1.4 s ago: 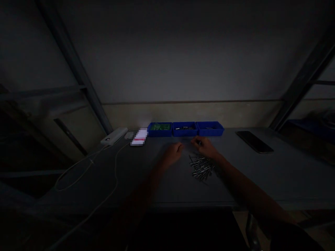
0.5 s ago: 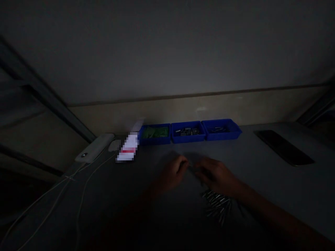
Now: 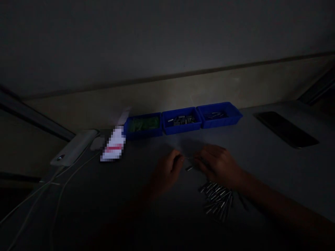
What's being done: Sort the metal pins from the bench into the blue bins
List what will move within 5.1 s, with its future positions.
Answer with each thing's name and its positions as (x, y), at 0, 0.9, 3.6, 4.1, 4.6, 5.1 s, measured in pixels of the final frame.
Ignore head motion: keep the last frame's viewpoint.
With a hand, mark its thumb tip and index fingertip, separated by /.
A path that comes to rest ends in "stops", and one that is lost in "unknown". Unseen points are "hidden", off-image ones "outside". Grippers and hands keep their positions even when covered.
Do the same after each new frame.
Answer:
thin metal pin: (191, 168) (187, 162) (192, 168) (187, 165) (187, 162) (186, 160)
left hand: (183, 158)/(183, 161) (182, 159)/(183, 161) (185, 168)/(186, 169) (184, 165)/(183, 166) (178, 159)/(180, 159) (181, 159)/(181, 165)

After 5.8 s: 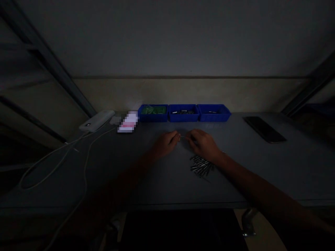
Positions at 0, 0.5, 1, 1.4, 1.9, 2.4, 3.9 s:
thin metal pin: (184, 137) (213, 116) hidden hidden hidden hidden hidden
left hand: (180, 135)/(178, 142) (187, 144)/(188, 143) (189, 146)/(189, 147) (190, 149)/(189, 150) (182, 137)/(184, 137) (183, 137)/(183, 137) (182, 135)/(182, 139)
right hand: (187, 139)/(186, 139) (213, 117)/(218, 111) (201, 128)/(202, 127) (189, 131)/(191, 140) (191, 136)/(190, 138) stops

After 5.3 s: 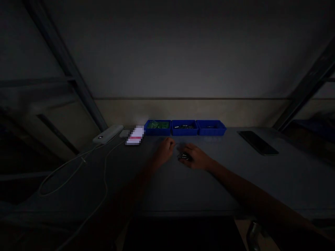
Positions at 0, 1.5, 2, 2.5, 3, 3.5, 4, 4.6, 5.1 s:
pile of metal pins: (186, 158) (189, 165) stops
thin metal pin: hidden (186, 149) (186, 146) (187, 148) (187, 149) (187, 148) (186, 145) (186, 146) (201, 138)
left hand: (174, 144)/(175, 146) (180, 147)/(182, 145) (181, 146)/(183, 144) (182, 149)/(184, 148) (184, 152)/(183, 154) (183, 151)/(183, 153) (182, 147)/(181, 148) (180, 145)/(182, 147) (178, 149)/(180, 149)
right hand: (181, 161)/(179, 153) (190, 149)/(188, 147) (190, 147)/(189, 149) (189, 148)/(188, 150) (189, 148)/(188, 150) (189, 148)/(188, 150) (190, 145)/(189, 149) (191, 146)/(190, 148) (200, 138)/(202, 133)

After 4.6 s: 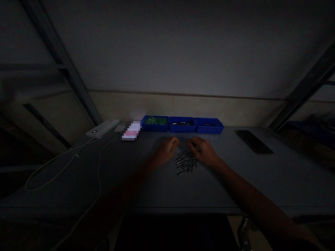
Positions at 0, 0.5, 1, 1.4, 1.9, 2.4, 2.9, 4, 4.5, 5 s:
thin metal pin: (183, 144) (199, 137) hidden hidden hidden hidden hidden hidden hidden hidden
left hand: (178, 142)/(179, 144) (175, 147)/(177, 147) (172, 144)/(173, 146) (175, 145)/(176, 148) (175, 142)/(175, 148) (178, 144)/(178, 144) (178, 143)/(177, 149) (178, 146)/(177, 152) (179, 146)/(179, 148) (179, 146)/(179, 151)
right hand: (188, 144)/(188, 146) (198, 136)/(200, 132) (183, 146)/(180, 155) (185, 146)/(183, 152) (185, 146)/(183, 147) (184, 143)/(184, 146) (185, 146)/(184, 147) (183, 150)/(182, 150) (184, 145)/(184, 146) (186, 143)/(187, 147)

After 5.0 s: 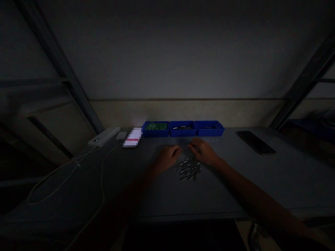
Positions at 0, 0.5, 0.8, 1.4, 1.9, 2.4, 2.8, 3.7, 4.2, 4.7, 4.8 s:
thin metal pin: (185, 146) (192, 143) (200, 138) hidden hidden hidden hidden hidden hidden hidden hidden
right hand: (188, 146)/(189, 150) (190, 141)/(196, 150) (203, 129)/(203, 137) (197, 155)/(197, 156) (200, 156)/(201, 158) (201, 156)/(195, 155) (202, 153)/(195, 147) unknown

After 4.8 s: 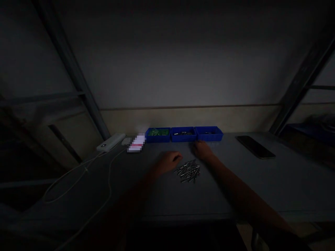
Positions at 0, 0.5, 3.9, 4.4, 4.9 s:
right hand: (194, 148)/(195, 147) (195, 149)/(191, 146) (195, 145)/(196, 149) (195, 147)/(195, 151) (192, 147)/(194, 155)

